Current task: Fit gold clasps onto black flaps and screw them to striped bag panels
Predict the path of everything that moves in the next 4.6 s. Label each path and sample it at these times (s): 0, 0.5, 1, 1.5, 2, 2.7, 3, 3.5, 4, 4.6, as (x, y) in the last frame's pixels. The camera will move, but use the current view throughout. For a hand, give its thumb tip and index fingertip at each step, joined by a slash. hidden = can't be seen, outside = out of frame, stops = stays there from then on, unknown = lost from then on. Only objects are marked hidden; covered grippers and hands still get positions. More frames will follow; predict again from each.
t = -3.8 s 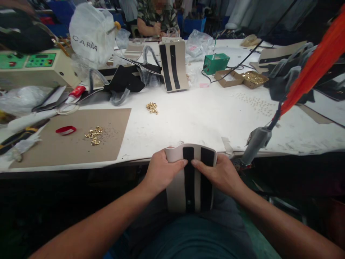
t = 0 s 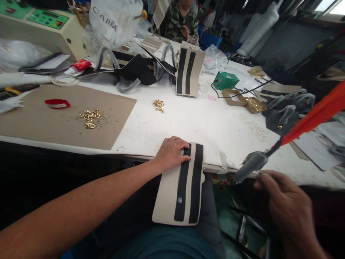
gray electric screwdriver: (250, 166) (250, 166) (250, 166) (250, 166) (251, 163) (225, 128) (223, 129) (221, 128) (221, 129) (218, 132)
right hand: (260, 176)/(258, 177) (189, 152)/(189, 155) (188, 152)/(189, 154) (227, 161)/(230, 162) (238, 158)/(240, 158) (201, 126)/(205, 136) (197, 127)/(202, 136) (194, 129)/(198, 136) (193, 132)/(197, 136) (190, 133)/(195, 141)

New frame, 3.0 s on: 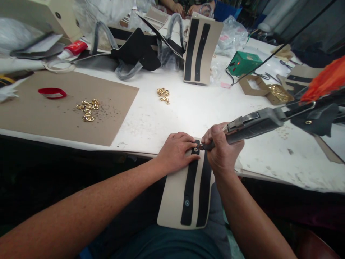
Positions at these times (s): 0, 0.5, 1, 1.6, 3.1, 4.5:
gray electric screwdriver: (248, 127) (245, 126) (244, 127) (238, 130) (263, 169) (263, 169)
left hand: (200, 157)/(199, 147) (199, 157)/(198, 148) (199, 157)/(198, 149) (199, 158)/(199, 147) (196, 190)/(189, 168) (199, 179)/(199, 168)
right hand: (213, 124)/(217, 135) (208, 127)/(212, 135) (206, 131)/(211, 135) (202, 131)/(207, 140) (185, 232)/(174, 206) (204, 169)/(198, 162)

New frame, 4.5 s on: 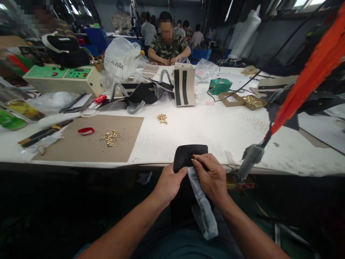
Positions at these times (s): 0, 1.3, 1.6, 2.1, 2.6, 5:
beige and black striped bag panel: (190, 176) (194, 182) (190, 186) (195, 181) (194, 168) hidden
left hand: (192, 167)/(193, 161) (199, 168)/(196, 165) (197, 172)/(195, 166) (197, 164)/(194, 159) (188, 176)/(189, 173) unknown
right hand: (196, 161)/(191, 157) (199, 162)/(193, 158) (198, 167)/(191, 165) (209, 154)/(203, 154) (217, 145)/(217, 140) (183, 94)/(190, 92)

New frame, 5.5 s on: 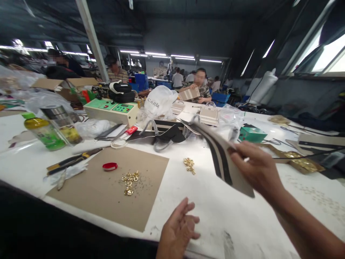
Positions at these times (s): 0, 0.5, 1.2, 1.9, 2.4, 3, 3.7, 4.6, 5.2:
beige and black striped bag panel: (225, 160) outside outside outside outside outside outside hidden hidden
left hand: (189, 219)/(189, 201) outside outside outside outside outside outside outside outside

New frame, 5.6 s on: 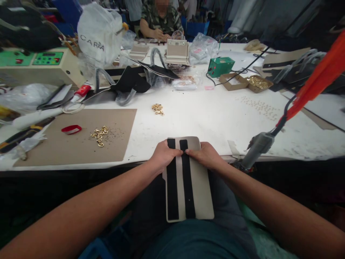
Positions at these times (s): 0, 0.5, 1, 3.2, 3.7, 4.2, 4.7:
beige and black striped bag panel: (188, 180) (188, 186) (187, 179) (187, 187) (189, 191) (187, 190) (187, 179)
left hand: (183, 153)/(181, 147) (178, 148)/(171, 131) (185, 148)/(184, 144) (186, 154)/(184, 148) (186, 155)/(184, 149) (185, 153)/(183, 148) (184, 150)/(183, 144)

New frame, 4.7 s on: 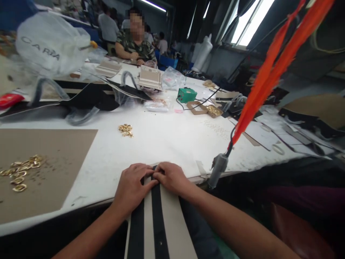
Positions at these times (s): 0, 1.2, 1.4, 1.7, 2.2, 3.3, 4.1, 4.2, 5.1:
beige and black striped bag panel: (159, 219) (160, 226) (161, 228) (160, 230) (160, 233) (157, 227) (160, 230) (160, 231) outside
gray electric screwdriver: (218, 170) (218, 168) (218, 166) (184, 151) (171, 152) (156, 154) (191, 152) (196, 156) (195, 176)
left hand: (155, 180)/(154, 173) (158, 185)/(156, 177) (158, 185)/(156, 178) (158, 185)/(155, 178) (158, 185)/(155, 179) (150, 179)/(152, 176) (156, 183)/(156, 177) (157, 184)/(156, 178) outside/(118, 237)
right hand: (155, 175)/(155, 177) (208, 173)/(214, 173) (203, 168)/(205, 168) (163, 157)/(169, 162) (149, 160)/(156, 165) (142, 168)/(146, 164) (189, 159)/(191, 146) (197, 165)/(198, 152) (163, 233)/(164, 227)

